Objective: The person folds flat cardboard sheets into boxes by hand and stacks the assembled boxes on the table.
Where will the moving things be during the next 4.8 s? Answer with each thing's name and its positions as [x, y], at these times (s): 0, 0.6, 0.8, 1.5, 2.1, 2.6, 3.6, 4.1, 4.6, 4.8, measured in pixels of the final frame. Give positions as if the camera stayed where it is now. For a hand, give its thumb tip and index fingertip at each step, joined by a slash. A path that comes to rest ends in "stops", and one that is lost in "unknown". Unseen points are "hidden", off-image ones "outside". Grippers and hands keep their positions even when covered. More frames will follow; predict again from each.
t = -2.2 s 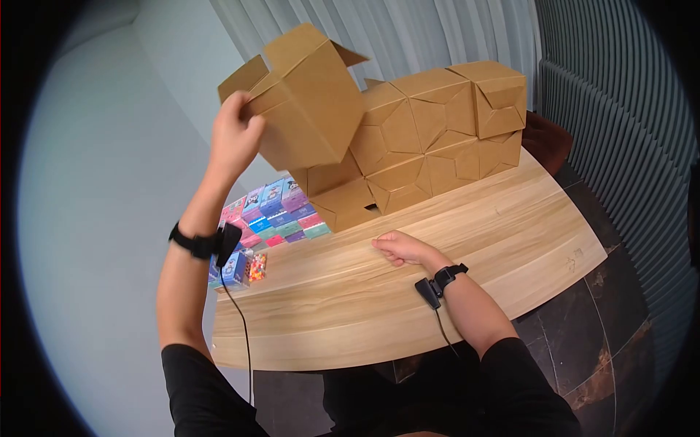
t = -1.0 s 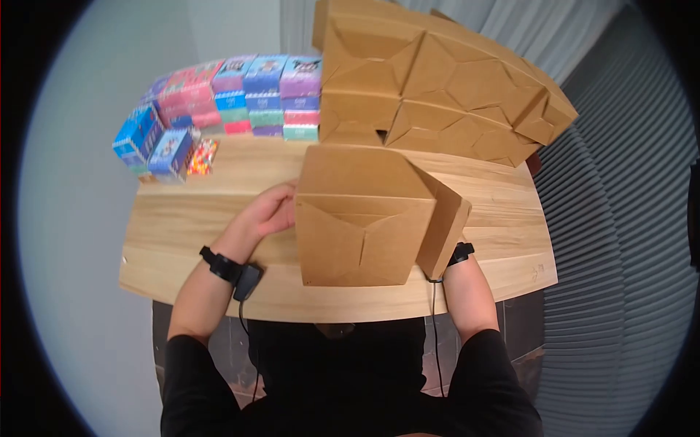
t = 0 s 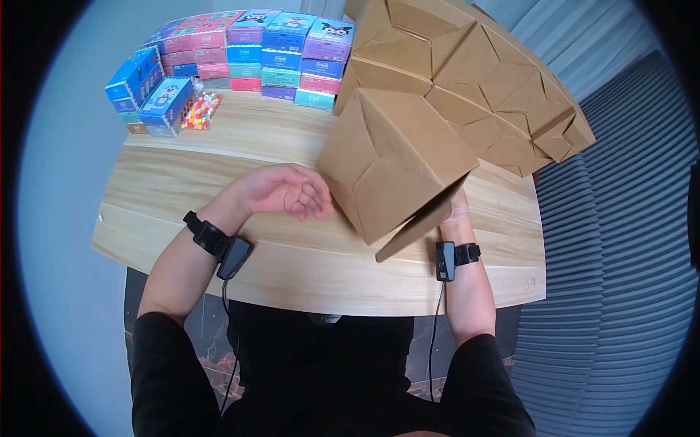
brown cardboard box: [396, 164] [388, 168] [388, 168] [391, 165] [392, 166] [391, 164] [389, 164] [383, 167] [379, 160] [379, 157]
left hand: [302, 170]/[316, 194] [306, 170]/[331, 185] [307, 172]/[330, 187] [307, 172]/[326, 183] [312, 179]/[330, 188] [313, 186]/[339, 183] [315, 193]/[340, 184] [315, 188]/[333, 190] [303, 164]/[316, 174] [297, 152]/[312, 165]
right hand: [446, 193]/[432, 160] [429, 210]/[416, 168] [430, 210]/[415, 168] [429, 208]/[415, 166] [426, 210]/[412, 167] [430, 206]/[415, 167] [429, 206]/[412, 164] [424, 207]/[408, 167] [426, 200]/[415, 167] [434, 198]/[425, 166]

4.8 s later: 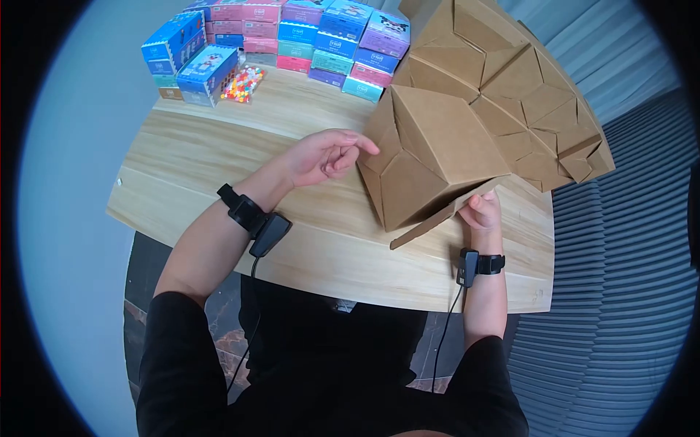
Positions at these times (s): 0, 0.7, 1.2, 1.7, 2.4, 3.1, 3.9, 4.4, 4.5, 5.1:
brown cardboard box: [431, 156] [414, 177] [438, 221] [444, 212] [442, 200] [442, 213] [441, 201] [455, 205] [454, 204] [436, 212]
left hand: [354, 139]/[367, 154] [365, 132]/[376, 118] [364, 152]/[379, 147] [368, 158]/[373, 153] [367, 185]/[397, 170] [365, 179]/[394, 171] [353, 153]/[388, 148] [372, 166]/[393, 162] [375, 168]/[393, 166] [372, 203]/[390, 190]
right hand: [473, 202]/[467, 170] [422, 253]/[422, 241] [501, 252]/[506, 215] [520, 216]/[512, 196] [499, 205]/[499, 187] [444, 300]/[518, 221] [524, 275]/[506, 276] [516, 254]/[505, 256] [511, 249]/[501, 248] [468, 278]/[472, 275]

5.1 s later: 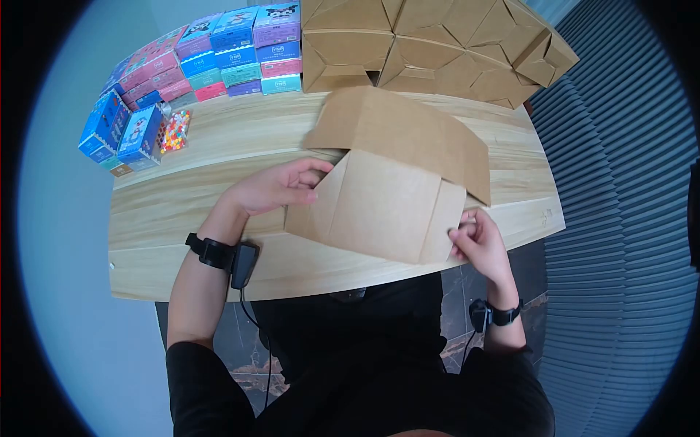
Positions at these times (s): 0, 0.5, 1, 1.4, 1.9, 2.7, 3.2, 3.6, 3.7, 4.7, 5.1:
brown cardboard box: [388, 175] [396, 180] [408, 234] [464, 233] [532, 193] [519, 167] [513, 166] stops
brown cardboard box: [350, 14] [350, 14] [350, 14] [350, 14] [350, 14] [350, 14] [350, 14] outside outside outside outside
left hand: [317, 192]/[334, 171] [320, 194]/[333, 173] [324, 214]/[341, 201] [313, 164]/[326, 162] [312, 160]/[324, 160] [308, 161]/[320, 162] [305, 161]/[315, 163] [302, 156]/[304, 164] [300, 155]/[300, 166] [301, 157]/[299, 169] [302, 157]/[305, 168]
right hand: [454, 229]/[459, 223] [462, 264]/[426, 276] [430, 285]/[421, 267] [480, 278]/[476, 259] [546, 217]/[540, 213] [540, 204]/[529, 207] [519, 180]/[519, 173] outside outside outside outside

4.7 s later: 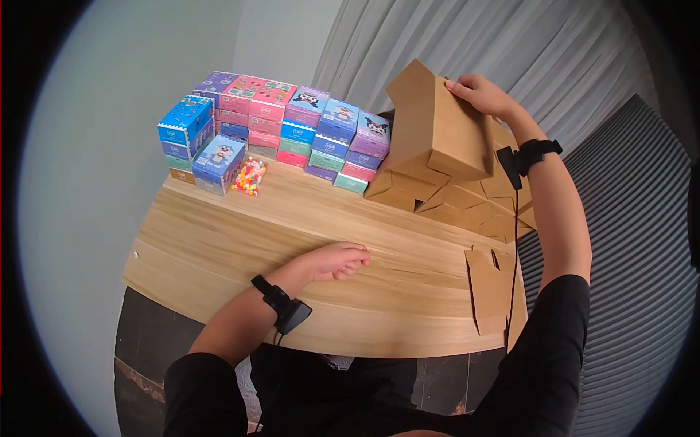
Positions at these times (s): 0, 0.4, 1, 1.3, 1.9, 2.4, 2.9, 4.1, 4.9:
brown cardboard box: [443, 129] [452, 160] [427, 244] [417, 283] [417, 266] [412, 263] [410, 258] [418, 275] [406, 280]
left hand: [368, 255]/[363, 263] [367, 255]/[367, 263] [362, 262]/[376, 235] [358, 255]/[376, 239] [367, 250]/[378, 243] [364, 246]/[369, 238] [363, 248]/[373, 231] [356, 249]/[373, 261] [369, 270]/[379, 233]
right hand: [448, 84]/[455, 95] [535, 158]/[527, 159] [456, 313]/[460, 288] unknown

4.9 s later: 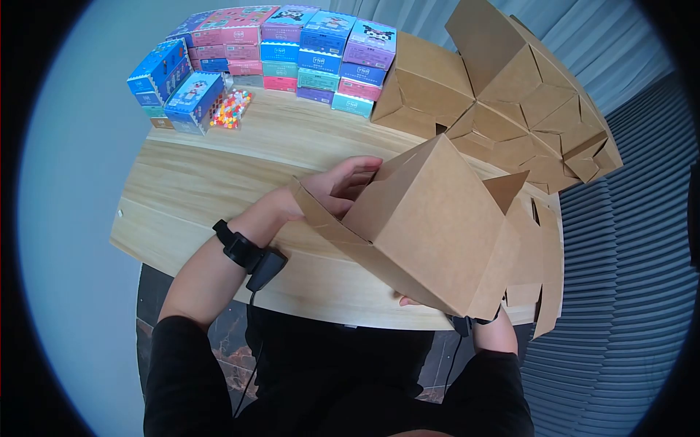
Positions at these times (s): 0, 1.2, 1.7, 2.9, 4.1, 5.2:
brown cardboard box: [424, 227] [399, 221] [399, 208] [395, 209] [448, 336] [538, 312]
left hand: [358, 211]/[379, 161] [364, 213]/[373, 159] [325, 161]/[343, 161] [338, 181]/[348, 156] outside/[393, 388] [417, 200]/[425, 213]
right hand: [409, 325]/[404, 290] [414, 304]/[411, 280] [420, 304]/[414, 290] [449, 245]/[443, 213] [467, 365]/[475, 336] [552, 350]/[549, 338]

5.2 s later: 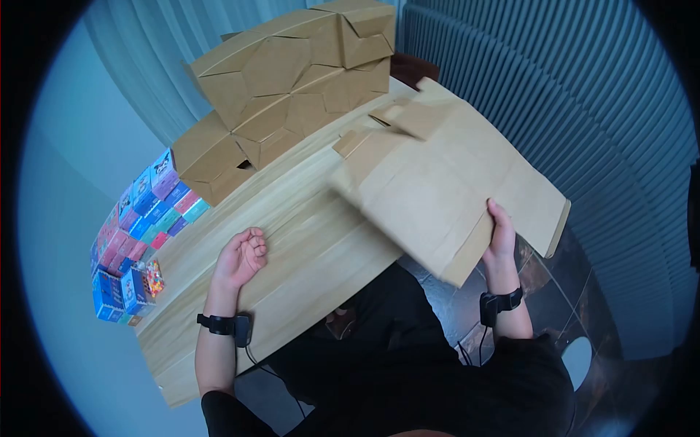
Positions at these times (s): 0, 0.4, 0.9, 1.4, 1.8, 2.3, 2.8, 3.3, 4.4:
brown cardboard box: [448, 186] [432, 151] [420, 154] [414, 157] [391, 170] stops
brown cardboard box: [211, 158] [211, 158] [211, 158] [211, 158] [211, 158] [211, 158] [211, 162] [213, 179] [265, 214]
left hand: [247, 232]/[258, 233] [240, 238]/[247, 238] [240, 239]/[245, 241] [239, 238]/[240, 245] [236, 236]/[236, 247] [244, 252]/[241, 262] [244, 254]/[242, 266] [247, 255]/[245, 267] [256, 293]/[268, 293]
right hand: [488, 202]/[477, 195] [455, 151]/[447, 150] [457, 173]/[439, 178] [463, 196]/[458, 203] [371, 184]/[368, 188] [166, 153]/[166, 139] [178, 142]/[187, 135] [179, 163]/[192, 154] [246, 165]/[268, 179]

